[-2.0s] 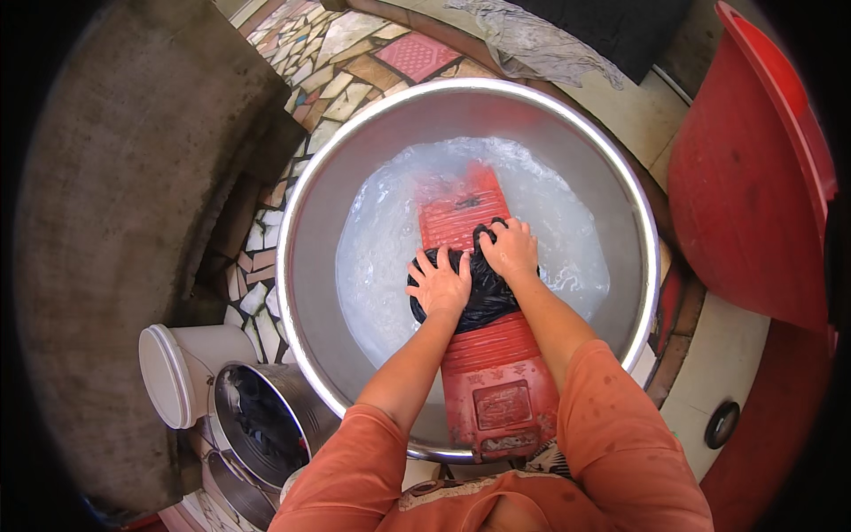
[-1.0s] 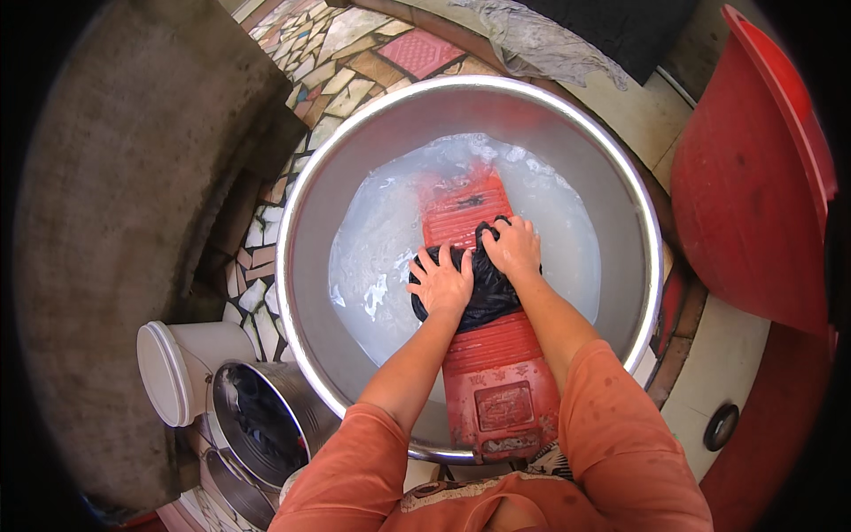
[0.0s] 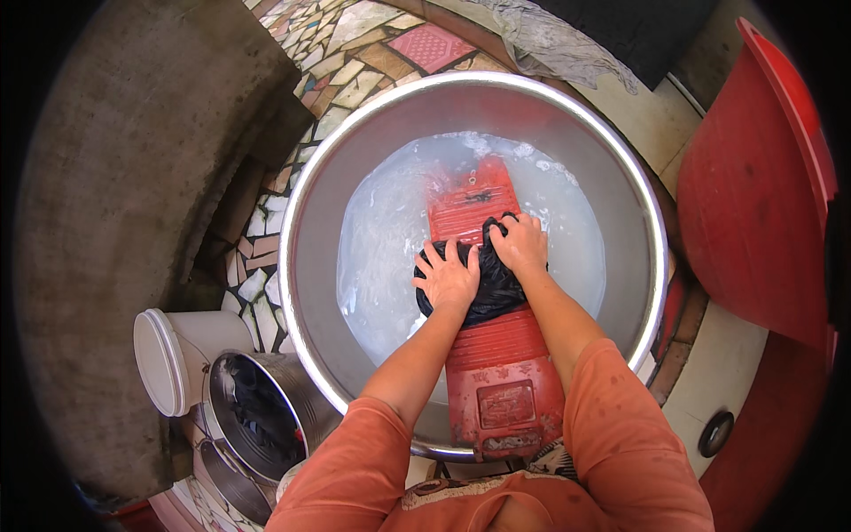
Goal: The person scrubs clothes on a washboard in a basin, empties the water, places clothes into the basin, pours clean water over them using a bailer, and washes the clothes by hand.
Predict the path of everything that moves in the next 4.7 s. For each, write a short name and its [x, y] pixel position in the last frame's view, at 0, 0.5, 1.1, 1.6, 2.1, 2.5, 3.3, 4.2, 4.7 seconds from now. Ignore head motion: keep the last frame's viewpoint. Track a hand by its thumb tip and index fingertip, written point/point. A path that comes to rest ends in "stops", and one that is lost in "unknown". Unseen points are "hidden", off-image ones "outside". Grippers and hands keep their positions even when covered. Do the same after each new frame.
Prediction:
black garment: [488, 282] [484, 284] [483, 287] [481, 321] [493, 343] [494, 348] [402, 235] [397, 270] [418, 320]
left hand: [473, 251]/[449, 240] [459, 252]/[440, 245] [479, 251]/[469, 238] [480, 314]/[467, 291] [500, 355]/[489, 328] [496, 347]/[485, 324] [395, 299]/[377, 298] [358, 247]/[336, 246] [394, 271]/[389, 270]
right hand: [496, 228]/[505, 224] [494, 235]/[504, 224] [487, 255]/[493, 242] [490, 316]/[493, 294] [498, 361]/[495, 343] [496, 345]/[501, 324] [478, 265]/[483, 238] [480, 262]/[486, 237] [472, 263]/[477, 236]

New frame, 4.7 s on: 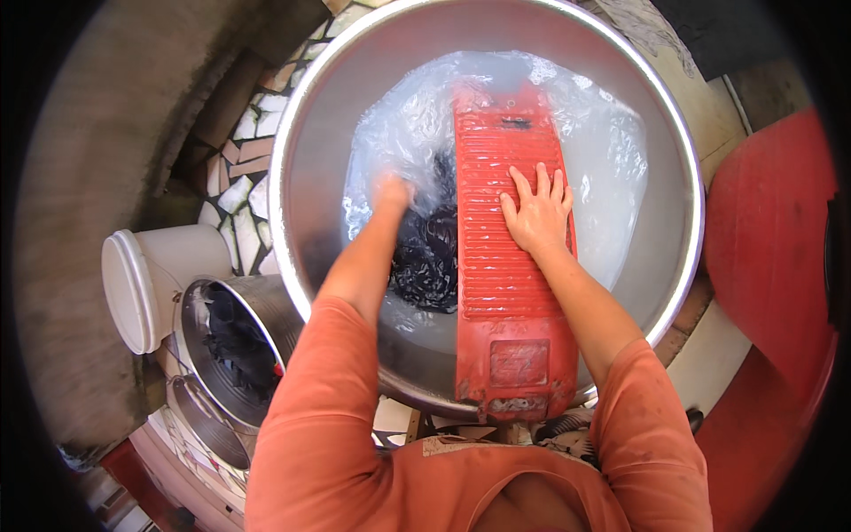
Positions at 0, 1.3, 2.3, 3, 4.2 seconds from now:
black garment: [425, 246] [435, 323] [491, 334] outside [452, 231]
red plastic washboard: [513, 255] [603, 227] stops
left hand: [407, 188]/[401, 186] [371, 343]/[370, 329] [392, 309]/[366, 279] unknown
right hand: [507, 196]/[518, 168] [487, 292]/[502, 276] [611, 292]/[622, 282] unknown

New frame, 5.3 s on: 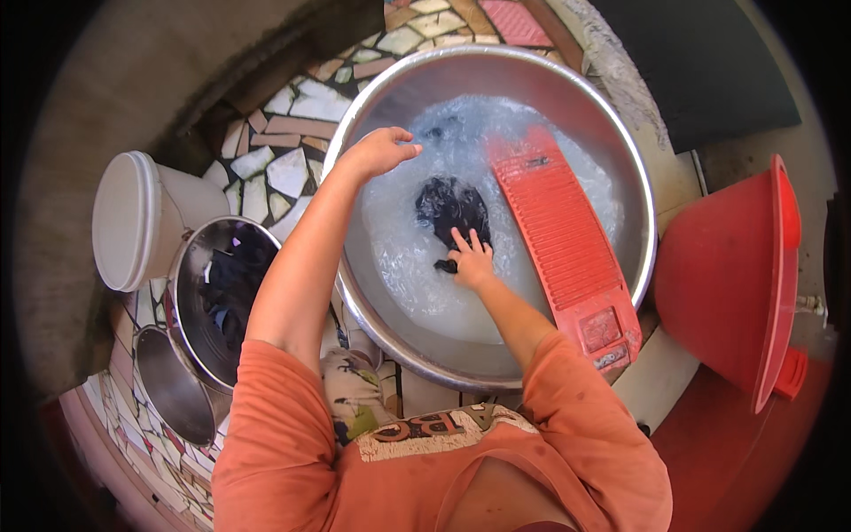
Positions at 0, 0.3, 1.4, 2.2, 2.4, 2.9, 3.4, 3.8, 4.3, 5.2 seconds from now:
black garment: [452, 213] [466, 210] [625, 117] [456, 195] [441, 207] [441, 219] [475, 117] [462, 150] [426, 167] [405, 159]
red plastic washboard: [561, 246] [561, 246] [561, 246] [556, 255] [515, 268] [520, 265] [515, 265] stops
left hand: [421, 146]/[410, 132] [425, 142]/[421, 146] [545, 197]/[550, 161] [409, 242]/[421, 218] [400, 241]/[404, 225] [414, 256]/[422, 243] [460, 103]/[467, 64] [440, 172]/[455, 153] [414, 241]/[424, 236] [401, 252]/[405, 242]
right hand: [459, 272]/[453, 259] [491, 324]/[490, 313] unknown

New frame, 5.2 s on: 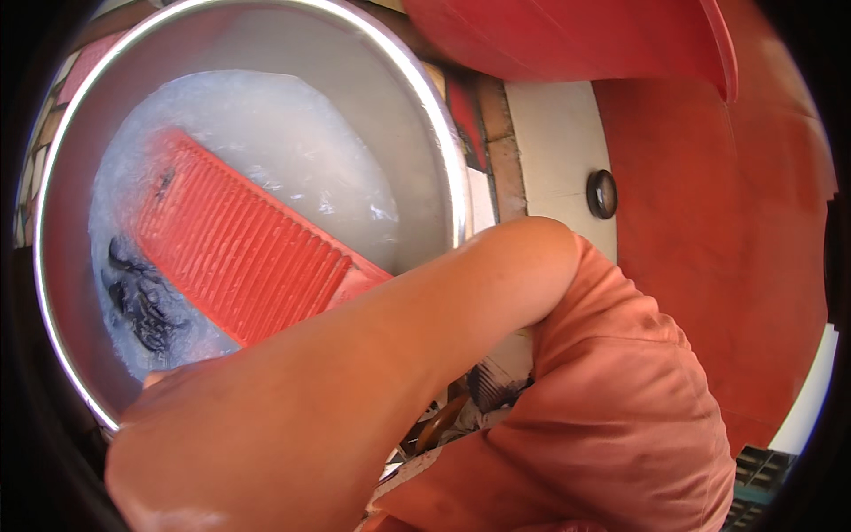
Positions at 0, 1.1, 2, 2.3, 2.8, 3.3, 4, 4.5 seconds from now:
black garment: [144, 303] [167, 319] [167, 307] [206, 284] [232, 277] [248, 278] [222, 267] [183, 248]
left hand: [236, 345]/[228, 334] [237, 343]/[234, 334] [119, 394]/[111, 361] [180, 300]/[158, 295] [227, 277]/[228, 276] [233, 253]/[217, 240] [202, 256]/[200, 260] [139, 239]/[143, 240]
right hand: outside [230, 372]/[231, 365] [220, 220]/[175, 207] [238, 284]/[180, 243] [234, 276]/[236, 264] [235, 249]/[233, 231] [212, 244]/[217, 235] [164, 194]/[179, 190]

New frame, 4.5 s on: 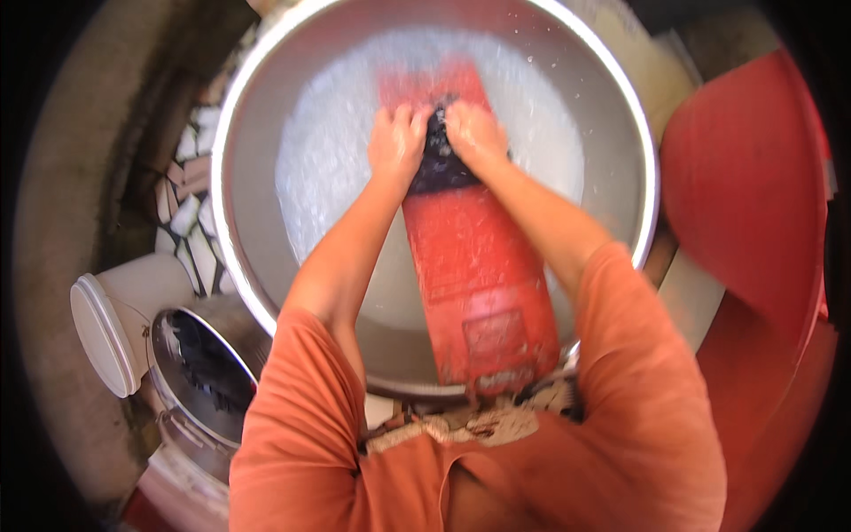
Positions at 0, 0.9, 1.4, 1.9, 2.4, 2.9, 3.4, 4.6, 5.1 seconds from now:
black garment: [440, 153] [365, 134] [359, 125] [367, 139] [361, 213] [289, 91] [365, 142] [483, 155] [507, 137]
red plastic washboard: [463, 229] [478, 232] [480, 229] [474, 225] [469, 222] [466, 226] [466, 224] [493, 261] [493, 261]
left hand: [424, 112]/[417, 113] [332, 188]/[317, 182] [360, 210]/[348, 181] [382, 211]/[372, 196] [337, 206]/[332, 190] [206, 87]/[209, 80] [363, 216]/[347, 203] [307, 91]/outside [447, 271]/[464, 242]
right hand: [465, 108]/[469, 116] [449, 161]/[459, 134] [450, 159]/[460, 132] unknown

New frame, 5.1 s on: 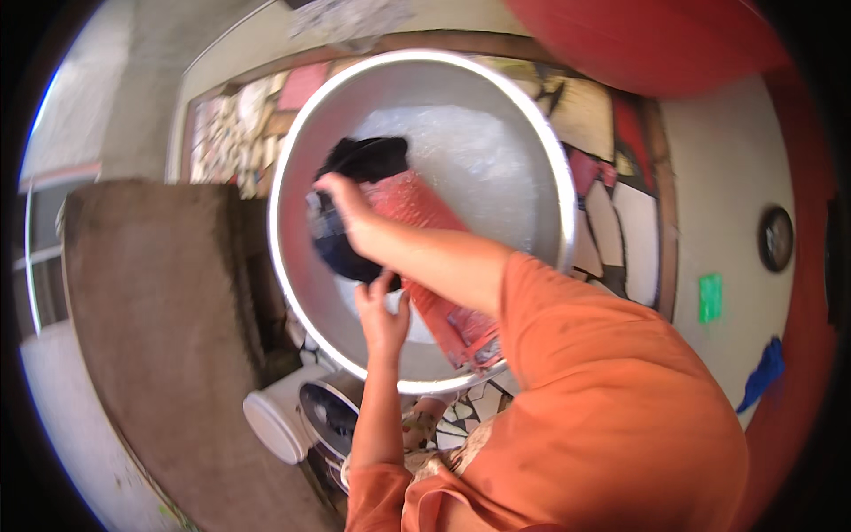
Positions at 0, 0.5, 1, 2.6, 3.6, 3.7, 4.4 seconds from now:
black garment: [346, 213] [285, 222] [361, 227] [397, 267] [409, 261] [418, 240] [788, 359]
left hand: [389, 297]/[386, 276] [298, 277]/[313, 257] [352, 267]/[343, 279] [349, 269]/[382, 221] [385, 281]/[415, 278] [376, 289]/[403, 280] [394, 246]/[410, 228]
right hand: [318, 183]/[313, 197] [275, 200]/[274, 206] [338, 218]/[350, 225] [389, 165]/[345, 168] [457, 166]/[442, 163] [494, 149]/[469, 151] [792, 398]/[801, 372]

